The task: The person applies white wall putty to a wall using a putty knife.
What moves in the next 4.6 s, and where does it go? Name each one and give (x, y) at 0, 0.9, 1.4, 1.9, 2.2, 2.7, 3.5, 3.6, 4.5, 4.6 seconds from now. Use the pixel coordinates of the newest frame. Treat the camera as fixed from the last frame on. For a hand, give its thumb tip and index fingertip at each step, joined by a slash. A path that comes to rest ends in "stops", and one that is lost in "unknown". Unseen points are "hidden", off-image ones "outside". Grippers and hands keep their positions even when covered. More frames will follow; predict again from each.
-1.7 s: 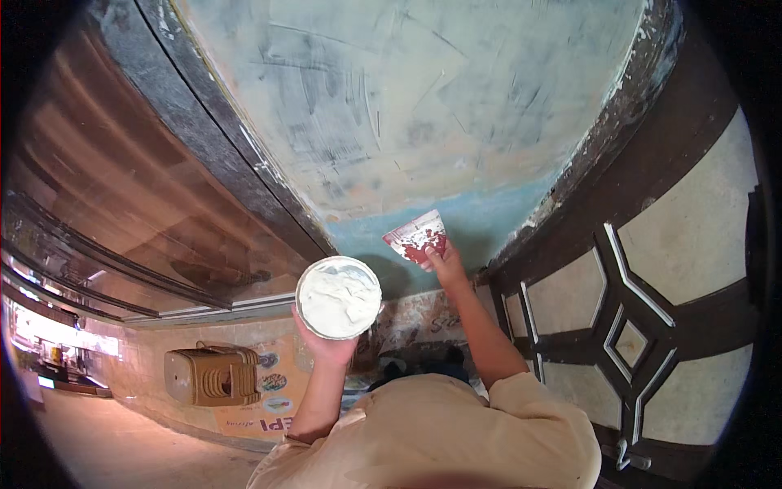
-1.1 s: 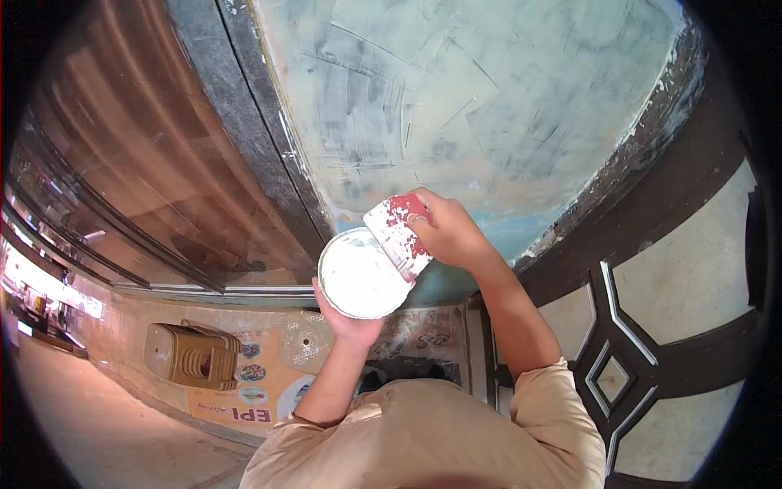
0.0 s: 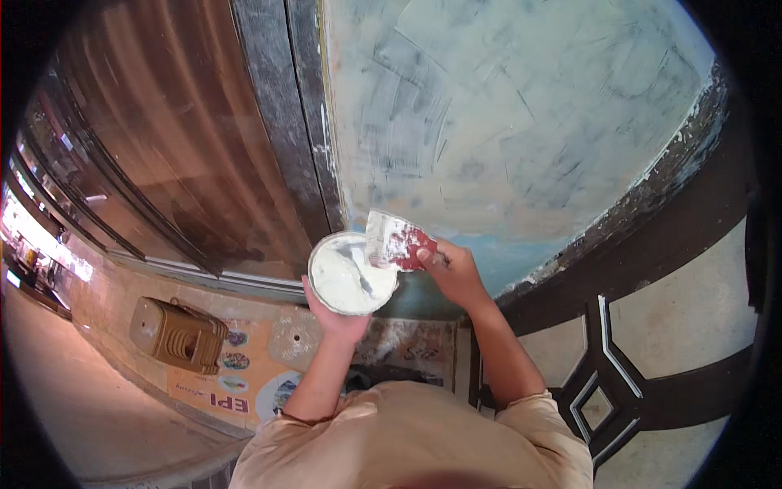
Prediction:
round tub of white putty: (352, 274) (329, 272) (316, 273) (326, 278) (321, 277) (326, 277) (315, 284) (318, 284) stops
red putty knife: (397, 241) (349, 239) (356, 251) (357, 249) (358, 264) (369, 241) (382, 217) (378, 203) (385, 208) (353, 246)
left hand: (303, 276)/(337, 246) (280, 273)/(314, 245) (273, 270)/(309, 246) (282, 269)/(317, 248) (280, 271)/(314, 248) (283, 271)/(319, 250) (275, 280)/(306, 258) (275, 279)/(305, 258) (273, 276)/(309, 253) (277, 275)/(318, 252)
right hand: (420, 250)/(420, 256) (372, 247)/(377, 244) (384, 257)/(369, 261) (378, 258)/(377, 261) (394, 262)/(379, 261) (389, 254)/(394, 239) (404, 227)/(412, 226) (401, 217)/(410, 214) (406, 220)/(408, 218) (384, 241)/(384, 232)

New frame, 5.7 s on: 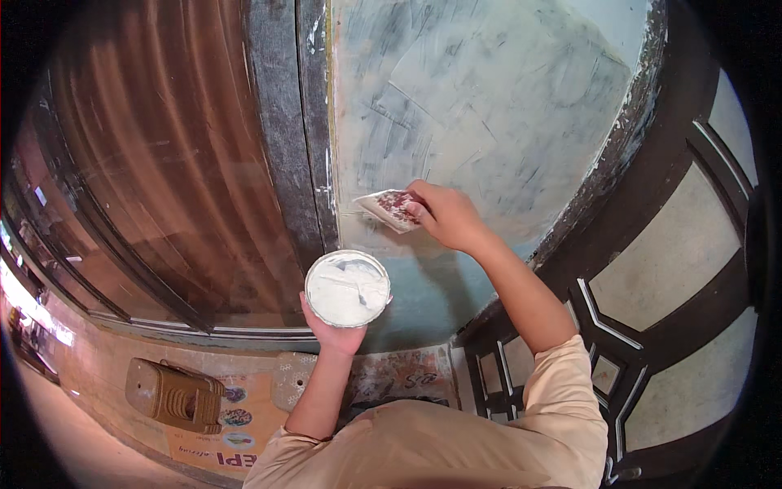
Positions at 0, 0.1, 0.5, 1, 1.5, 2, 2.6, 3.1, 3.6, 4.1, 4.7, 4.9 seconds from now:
round tub of white putty: (348, 289) (354, 290) (357, 297) (352, 300) (358, 297) (364, 295) (357, 293) (372, 286) (380, 288) (364, 296) (349, 294) (349, 287)
red putty knife: (392, 208) (387, 191) (375, 178) (396, 92) outside (477, 1) (464, 15) (433, 102) outside outside (397, 196) (395, 213)
left hand: (301, 291)/(334, 262) (307, 293)/(340, 264) (315, 299)/(346, 270) (306, 307)/(335, 275) unknown
right hand: (413, 205)/(415, 198) (414, 184)/(410, 175) (412, 168)/(406, 161) (422, 88)/(414, 79) outside outside (497, 7)/outside (458, 87)/(462, 73) (491, 7)/outside (474, 3)/outside (400, 235)/(390, 230) (409, 246)/(400, 246)

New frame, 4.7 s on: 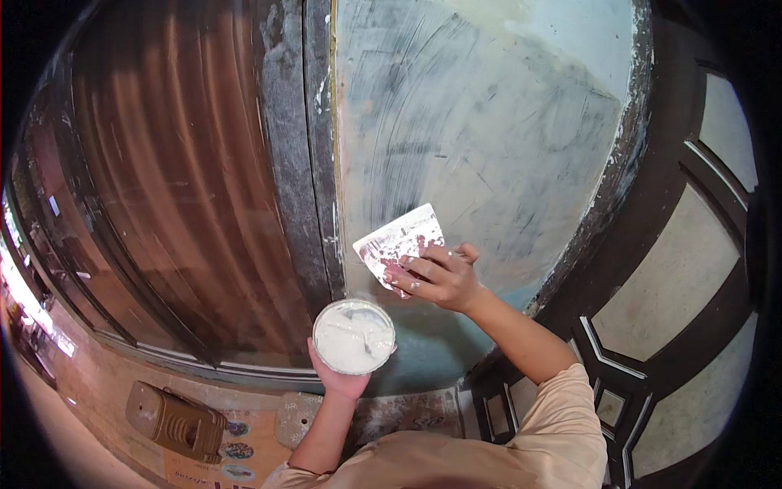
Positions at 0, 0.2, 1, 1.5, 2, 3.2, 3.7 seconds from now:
round tub of white putty: (354, 336) (354, 330) (356, 349) (356, 359) (359, 353) (352, 310) (346, 328)
red putty knife: (400, 246) (396, 262) (400, 313) (421, 307) (373, 317) (400, 184) (395, 211)
left hand: (308, 339)/(339, 312) (307, 331)/(341, 304) (306, 351)/(339, 324) (306, 359)/(344, 331) (311, 348)/(346, 321) (299, 313)/(336, 282) (301, 329)/(336, 300)
right hand: (401, 282)/(393, 277) (409, 293)/(401, 293) (418, 304)/(410, 294) (442, 293)/(439, 271) (385, 308)/(380, 287) (420, 184)/(428, 171) (422, 195)/(419, 186)

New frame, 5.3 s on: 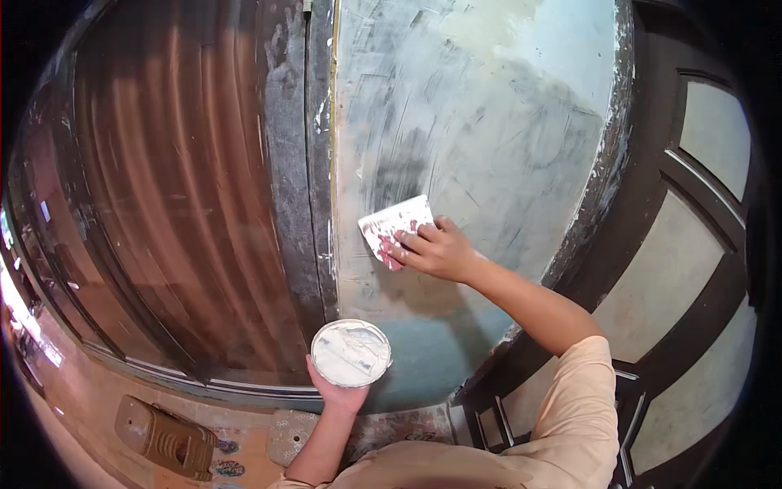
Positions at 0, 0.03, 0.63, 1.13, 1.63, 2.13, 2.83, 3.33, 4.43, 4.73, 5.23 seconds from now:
round tub of white putty: (351, 353) (351, 353) (337, 364) (332, 350) (333, 348) (337, 358) (333, 360) (331, 362) (332, 366) (332, 364) (334, 370)
red putty knife: (395, 227) (396, 231) (387, 286) (402, 289) (374, 316) (417, 291) (382, 335) (403, 315) (327, 334) (331, 327) (315, 348)
left hand: (306, 355)/(337, 329) (306, 355)/(337, 329) (295, 363)/(325, 338) (281, 350)/(317, 322) (281, 347)/(317, 319) (286, 356)/(320, 330) unknown
right hand: (406, 234)/(393, 230) (406, 239)/(392, 236) (400, 302)/(385, 294) (417, 300)/(419, 287) (396, 333)/(393, 320) (435, 291)/(439, 276) (397, 323)/(390, 308) (424, 308)/(421, 282) (339, 336)/(323, 309) (344, 328)/(323, 299) (337, 342)/(311, 317)

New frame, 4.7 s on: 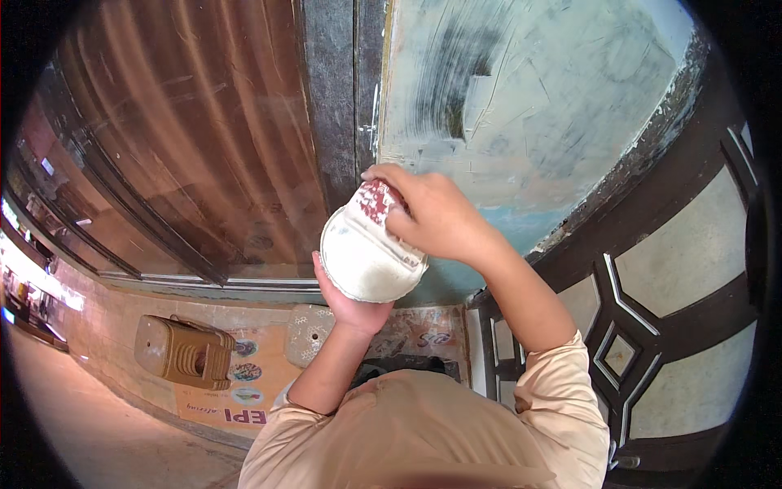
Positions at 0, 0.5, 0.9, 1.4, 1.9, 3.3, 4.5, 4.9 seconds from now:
round tub of white putty: (370, 257) (372, 264) (372, 258) (357, 238) (372, 229) (366, 251) (374, 257) (377, 261)
red putty knife: (378, 211) (356, 237) (360, 227) (380, 189) (455, 98) (418, 189) outside (477, 64)
left hand: (313, 252)/(357, 217) (315, 250)/(357, 216) (313, 248)/(353, 213) (300, 235)/(342, 199) (315, 229)/(357, 196) (313, 249)/(352, 220) (319, 255)/(363, 226) (327, 257)/(368, 228)
right hand: (393, 213)/(369, 177) (384, 231)/(352, 199) (382, 231)/(349, 206) (414, 190)/(412, 170) (479, 102)/(490, 94) (444, 189)/(443, 183) outside (484, 98)/(474, 84)

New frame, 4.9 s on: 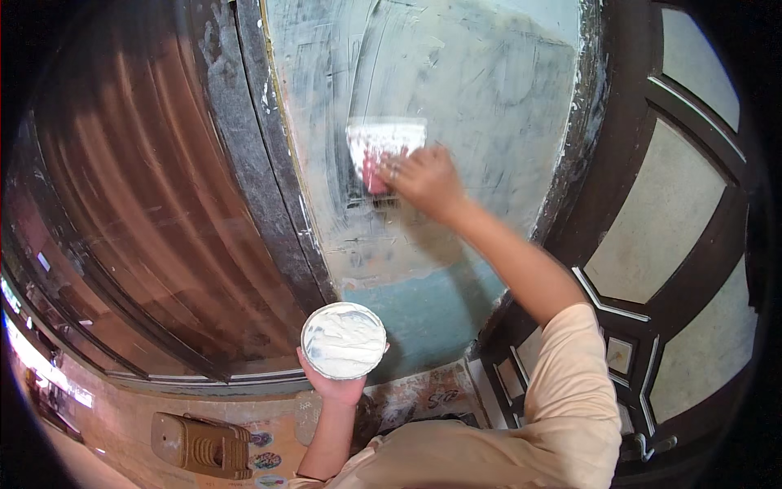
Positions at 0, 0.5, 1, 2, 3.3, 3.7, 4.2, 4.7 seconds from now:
round tub of white putty: (343, 341) (348, 337) (341, 343) hidden (394, 307) (383, 305) (354, 307) (355, 306)
red putty knife: (382, 148) (495, 44) (366, 248) (399, 274) (421, 263) (406, 222) (373, 123) (369, 95)
right hand: (397, 177)/(384, 167) (500, 90)/(497, 63) (385, 263)/(375, 251) (432, 284)/(431, 273) (439, 258)/(435, 243) (426, 217)/(421, 203) (396, 125)/(382, 109) (399, 91)/(379, 77)

